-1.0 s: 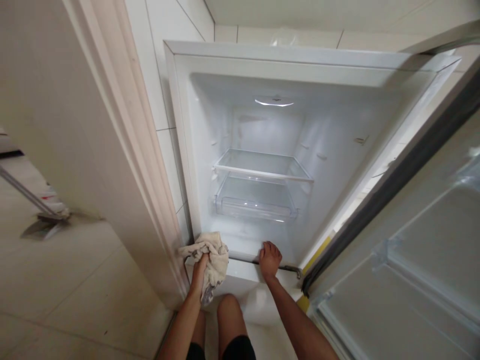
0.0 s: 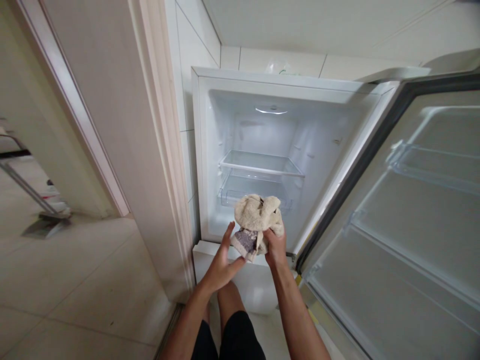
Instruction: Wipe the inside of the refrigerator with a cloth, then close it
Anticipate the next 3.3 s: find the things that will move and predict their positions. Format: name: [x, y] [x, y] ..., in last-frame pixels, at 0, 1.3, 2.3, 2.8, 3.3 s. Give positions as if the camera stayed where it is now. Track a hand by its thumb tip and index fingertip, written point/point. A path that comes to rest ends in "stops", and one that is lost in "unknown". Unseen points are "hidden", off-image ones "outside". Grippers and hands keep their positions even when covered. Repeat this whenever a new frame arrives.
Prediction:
beige and brown cloth: [257, 222] [246, 234] [252, 231] [241, 237] [246, 226]
left hand: [244, 255]/[235, 227] [250, 256]/[239, 218] [260, 262]/[232, 219] [228, 232]/[229, 222] [235, 219]/[239, 221]
right hand: [262, 226]/[270, 211] [267, 249]/[277, 210] [249, 250]/[265, 215] [244, 252]/[254, 217] [245, 234]/[246, 213]

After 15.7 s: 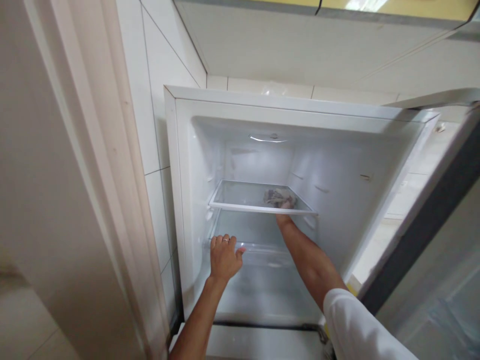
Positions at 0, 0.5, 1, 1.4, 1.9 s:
beige and brown cloth: [277, 199] [259, 225] [262, 235] [282, 242] [227, 240]
right hand: [286, 186]/[277, 187] [270, 218]/[266, 210] [270, 235]/[262, 223] [288, 252]/[286, 231] [269, 321]/[286, 250]

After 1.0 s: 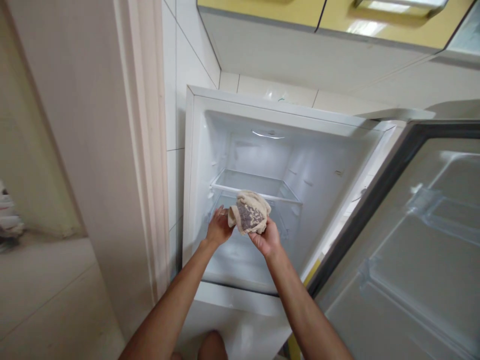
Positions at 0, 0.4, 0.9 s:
beige and brown cloth: [251, 212] [262, 213] [220, 201]
right hand: [257, 212]/[252, 203] [265, 219]/[268, 207] [242, 251]/[260, 211]

